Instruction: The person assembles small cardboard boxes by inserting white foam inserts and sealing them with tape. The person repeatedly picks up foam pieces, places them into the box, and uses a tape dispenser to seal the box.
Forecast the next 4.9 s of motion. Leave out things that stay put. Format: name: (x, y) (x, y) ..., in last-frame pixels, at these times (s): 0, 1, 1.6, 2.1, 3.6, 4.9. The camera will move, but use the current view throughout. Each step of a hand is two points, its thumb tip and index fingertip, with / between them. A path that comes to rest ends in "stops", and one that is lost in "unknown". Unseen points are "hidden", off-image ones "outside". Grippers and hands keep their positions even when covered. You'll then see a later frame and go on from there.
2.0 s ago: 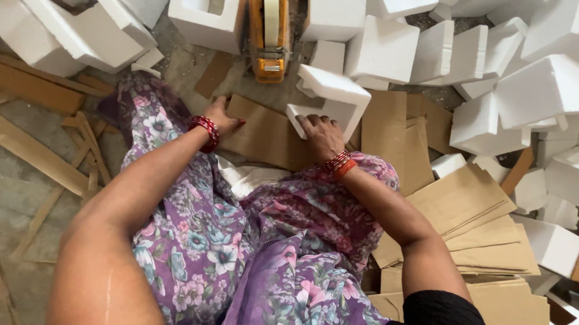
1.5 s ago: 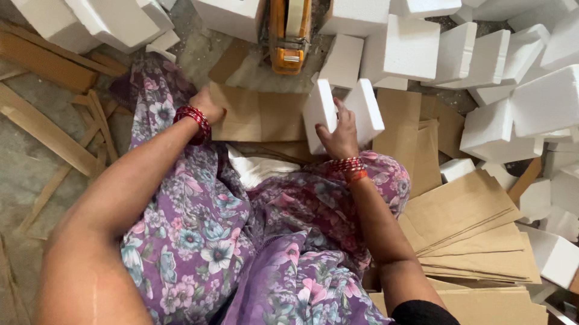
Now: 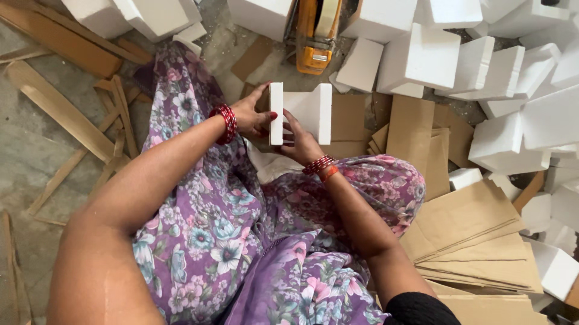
tan cardboard strip: (312, 117) (335, 119) (298, 133) (294, 153) hidden (286, 173)
orange-brown cardboard strip: (409, 140) (409, 140) (409, 140) (409, 140) (351, 92) (297, 107)
left hand: (274, 117)/(267, 83) (281, 116)/(273, 80) (277, 118)/(276, 91) (288, 153)/(304, 108) (285, 156)/(306, 104) (271, 114)/(273, 83)
right hand: (275, 149)/(283, 109) (356, 125)/(368, 123) (316, 131)/(335, 107) (312, 101)/(297, 86) (380, 112)/(376, 98) (313, 106)/(309, 103)

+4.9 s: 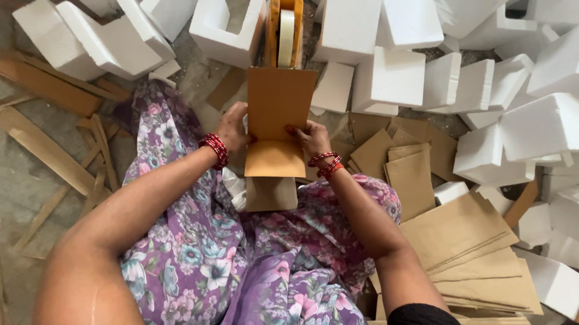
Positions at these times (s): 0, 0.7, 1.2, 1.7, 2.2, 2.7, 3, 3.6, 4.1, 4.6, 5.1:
orange-brown cardboard strip: (278, 128) (276, 136) (276, 145) (276, 148) (272, 150) (271, 146) (266, 149) (264, 152) (270, 147) (268, 150) (266, 148)
left hand: (253, 136)/(254, 108) (257, 129)/(256, 113) (265, 122)/(256, 116) (260, 133)/(256, 119) (264, 129)/(254, 122) (260, 126)/(267, 112) (263, 126)/(266, 116) (262, 127)/(267, 115) (266, 129)/(270, 112) (267, 137)/(271, 114) (255, 128)/(272, 115)
right hand: (293, 127)/(289, 125) (288, 132)/(283, 130) (279, 138)/(279, 131) (275, 137)/(275, 129) (288, 135)/(293, 133) (287, 134)/(294, 135) (272, 150)/(264, 150) (260, 150)/(258, 144) (296, 129)/(300, 101) (281, 129)/(284, 114) (302, 78)/(301, 81)

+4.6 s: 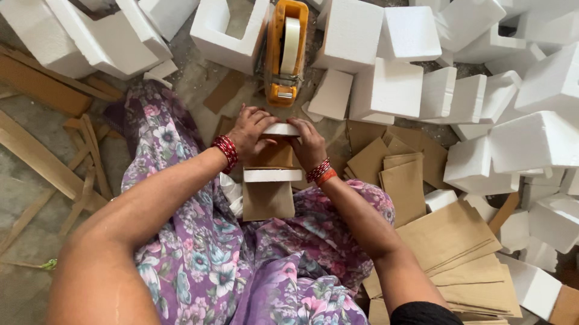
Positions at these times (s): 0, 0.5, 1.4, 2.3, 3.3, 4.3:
white U-shaped foam insert: (274, 153) (270, 152) (270, 152) (272, 154) (271, 161) (288, 152)
left hand: (270, 141)/(275, 119) (258, 132)/(275, 119) (257, 131)/(276, 120) (258, 136)/(279, 124) (257, 138)/(272, 130) (271, 128)/(275, 115)
right hand: (285, 134)/(289, 119) (306, 84)/(304, 87) (285, 158)/(291, 154) (303, 101)/(295, 108) (286, 135)/(289, 125) (294, 78)/(296, 88)

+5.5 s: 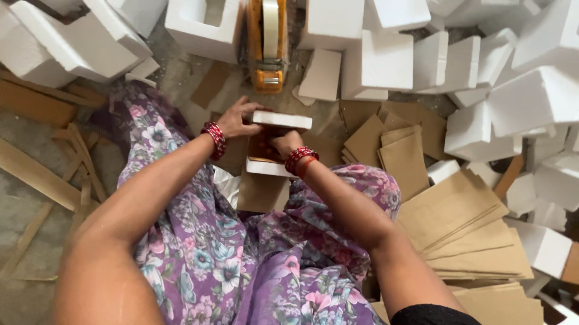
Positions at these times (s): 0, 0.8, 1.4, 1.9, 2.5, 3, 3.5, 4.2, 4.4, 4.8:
white U-shaped foam insert: (277, 144) (273, 152) (273, 151) (276, 151) (280, 149) (275, 149) (265, 139) (255, 139) (252, 138) (256, 141)
tan cardboard strip: (263, 191) (260, 195) (261, 195) (263, 192) (269, 190) (260, 184) (286, 162) hidden hidden hidden
orange-brown cardboard strip: (270, 144) (271, 150) (271, 151) (274, 150) (275, 149) (273, 146) (262, 142) (254, 140) (252, 139) (256, 141)
left hand: (257, 130)/(266, 110) (262, 129)/(264, 119) (263, 135)/(265, 121) (267, 129)/(268, 108) (259, 130)/(259, 120) (250, 145)/(245, 147) (250, 143)/(237, 107) (240, 121)/(252, 105) (239, 118)/(251, 106) (241, 121)/(257, 108)
right hand: (266, 140)/(263, 134) (266, 89)/(265, 97) (261, 94)/(261, 97) (280, 124)/(287, 123) (281, 130)/(280, 123) (287, 129)/(286, 121) (284, 141)/(287, 148) (267, 126)/(264, 99) (265, 127)/(263, 105) (273, 66)/(274, 72)

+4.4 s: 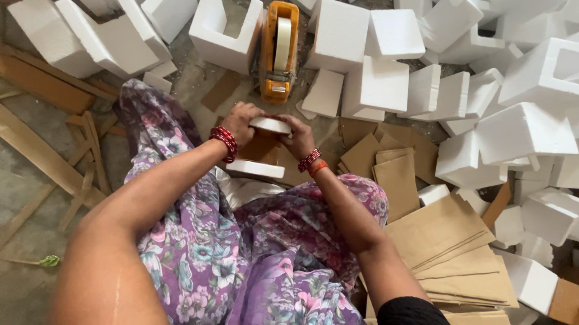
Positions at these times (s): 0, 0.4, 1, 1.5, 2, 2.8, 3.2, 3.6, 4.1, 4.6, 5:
white U-shaped foam insert: (262, 147) (265, 151) (265, 148) (265, 148) (264, 151) (262, 156) (262, 155) (265, 153) (292, 154) (288, 151) (286, 158)
orange-brown cardboard strip: (261, 148) (265, 151) (263, 149) (266, 148) (266, 151) (265, 156) (265, 156) (264, 154) (288, 155) (280, 153) (275, 158)
left hand: (251, 127)/(264, 117) (253, 130)/(270, 119) (252, 132)/(270, 118) (252, 130)/(271, 120) (253, 133)/(272, 124) (253, 134)/(272, 126) (252, 137)/(271, 128) (250, 135)/(264, 123) (274, 134)/(277, 119) (269, 135)/(277, 118) (265, 140)/(278, 125)
right hand: (275, 138)/(276, 117) (289, 82)/(289, 87) (282, 157)/(285, 158) (280, 136)/(291, 131) (293, 101)/(288, 105) (277, 132)/(274, 131) (293, 120)/(293, 111) (271, 143)/(281, 126) (301, 84)/(303, 86) (286, 138)/(284, 142) (276, 159)/(275, 161)

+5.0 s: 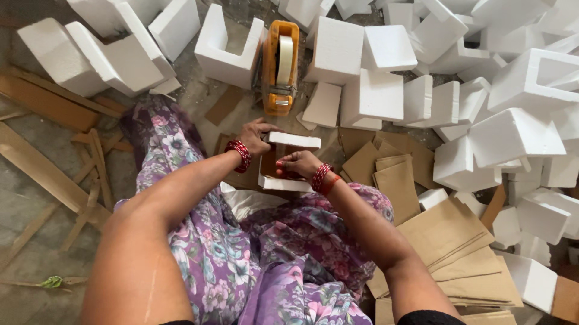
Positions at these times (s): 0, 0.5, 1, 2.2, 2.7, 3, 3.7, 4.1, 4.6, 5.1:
white U-shaped foam insert: (289, 162) (287, 161) (287, 160) (287, 158) (285, 163) (285, 159) (288, 160) (283, 154) (282, 150) (287, 149)
orange-brown cardboard strip: (279, 162) (277, 164) (276, 160) (284, 160) (283, 163) (282, 160) (289, 160) (283, 159) (280, 156) (288, 152)
left hand: (269, 144)/(280, 130) (273, 151)/(278, 131) (271, 144)/(274, 130) (275, 142)/(264, 125) (274, 149)/(274, 134) (270, 147)/(268, 133) (271, 141)/(265, 135) (275, 141)/(277, 123) stops
right hand: (280, 162)/(279, 165) (275, 158)/(274, 149) (283, 158)/(281, 155) (281, 126)/(284, 125) (285, 127)/(284, 129) (284, 141)/(283, 122) (312, 161)/(316, 142) (290, 90)/(295, 96) (294, 140)/(295, 134) (283, 159)/(283, 152)

